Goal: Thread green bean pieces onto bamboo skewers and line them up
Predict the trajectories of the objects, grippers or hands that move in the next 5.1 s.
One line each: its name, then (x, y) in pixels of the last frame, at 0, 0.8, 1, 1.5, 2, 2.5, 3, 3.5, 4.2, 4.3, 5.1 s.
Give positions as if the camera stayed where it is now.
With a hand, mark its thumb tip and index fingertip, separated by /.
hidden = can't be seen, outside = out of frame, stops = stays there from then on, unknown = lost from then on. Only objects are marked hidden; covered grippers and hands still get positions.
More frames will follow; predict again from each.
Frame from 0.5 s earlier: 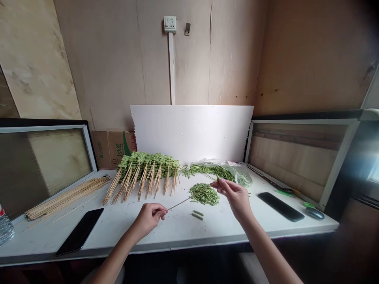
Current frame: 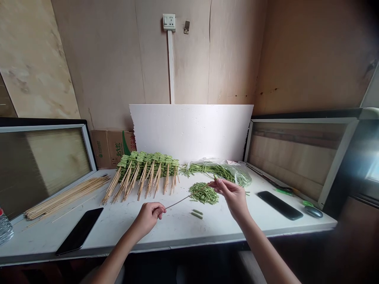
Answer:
short green bean piece: (216, 180) (213, 180) (211, 183) (199, 194) (189, 199) (190, 201) (194, 198) (196, 196) (189, 190) (189, 190) (192, 197)
short green bean piece: (197, 215) (197, 215) (197, 215) (197, 215) (197, 215) (197, 215) (197, 215) (197, 215) (195, 214) (195, 215) (215, 185)
left hand: (163, 207)/(165, 214) (162, 204)/(164, 210) (162, 205)/(165, 212) (167, 208)/(169, 219) (172, 209)/(171, 221) (175, 211)/(175, 218) (174, 211)/(173, 220) (174, 212)/(171, 224) (169, 208)/(167, 217) (168, 208)/(166, 216) (165, 211)/(166, 218)
right hand: (218, 180)/(213, 181) (216, 182)/(212, 180) (212, 184)/(209, 183) (200, 193)/(197, 192) (192, 201)/(189, 198) (190, 202)/(191, 205) (193, 199)/(194, 203) (197, 195)/(199, 199) (197, 213)/(199, 215) (196, 214)/(198, 216) (217, 185)/(214, 184)

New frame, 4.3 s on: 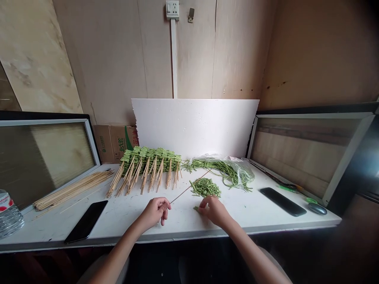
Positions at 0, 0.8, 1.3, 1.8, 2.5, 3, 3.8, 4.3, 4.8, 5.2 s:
short green bean piece: (192, 185) (195, 192) (194, 193) (194, 193) (196, 192) (191, 184) (195, 190) stops
short green bean piece: (198, 209) (219, 180) (217, 181) (215, 182) (199, 191) (192, 183) (197, 189) stops
short green bean piece: (200, 206) (200, 206) (200, 206) (200, 206) (200, 206) (200, 206) (219, 178) (218, 179) (215, 180) (218, 177)
right hand: (199, 209)/(201, 210) (220, 180)/(217, 180) (220, 181)/(216, 180) (217, 181)/(214, 181) (204, 188)/(201, 188) (200, 204)/(200, 206) (220, 179)/(217, 178) (220, 180)/(216, 179) (218, 180)/(216, 181) (221, 177)/(219, 178)

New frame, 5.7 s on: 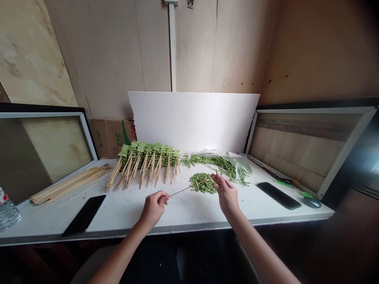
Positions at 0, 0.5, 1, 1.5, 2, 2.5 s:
short green bean piece: (216, 174) (215, 174) (214, 174) (212, 175) (202, 183) (198, 182)
left hand: (167, 196)/(168, 199) (165, 196)/(167, 200) (165, 197)/(167, 201) (169, 199)/(170, 205) (170, 198)/(171, 207) (171, 196)/(172, 204)
right hand: (218, 174)/(215, 175) (217, 176)/(214, 176) (215, 177)/(213, 176) (212, 178)/(210, 177) (204, 183)/(203, 181) (207, 181)/(202, 179)

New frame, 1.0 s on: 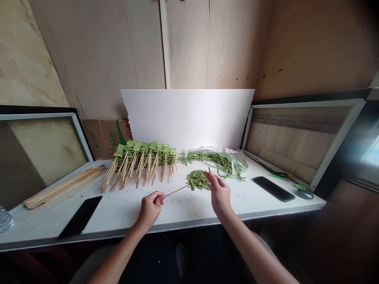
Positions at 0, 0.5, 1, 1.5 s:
short green bean piece: (210, 171) (208, 172) (198, 180) (195, 180)
right hand: (211, 174)/(209, 173) (208, 175)/(206, 174) (200, 180)/(199, 179) (203, 178)/(198, 176)

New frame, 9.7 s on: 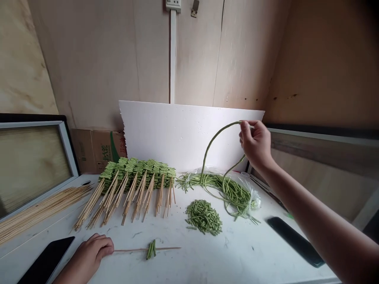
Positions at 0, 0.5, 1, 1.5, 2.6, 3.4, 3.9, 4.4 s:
bamboo skewer: (145, 249) outside stops
short green bean piece: (149, 250) (144, 258) (144, 258) (144, 258) hidden hidden hidden hidden
short green bean piece: (152, 249) (146, 259) (146, 259) (146, 259) hidden hidden hidden hidden
short green bean piece: (155, 248) (150, 256) (150, 256) (150, 256) hidden hidden hidden hidden
long green bean: (238, 122) (168, 162) (157, 199) (194, 236) outside outside outside outside
left hand: (112, 245)/(109, 257) (131, 238)/(131, 210) (128, 246)/(143, 238) (115, 235)/(125, 234) (159, 268)/(159, 278) (161, 282)/(162, 249) outside/(166, 255) outside/(177, 276)
right hand: (238, 124)/(235, 127) (168, 166)/(168, 166) (159, 208)/(159, 197) unknown

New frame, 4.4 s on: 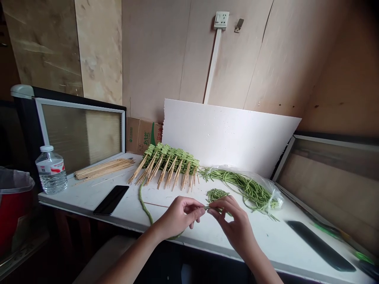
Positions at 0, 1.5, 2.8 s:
long green bean: (164, 235) (161, 233) (157, 227)
left hand: (207, 209)/(208, 211) (208, 216)/(207, 227) (199, 205)/(197, 190)
right hand: (211, 208)/(210, 209) (208, 216)/(207, 221) (214, 210)/(212, 208)

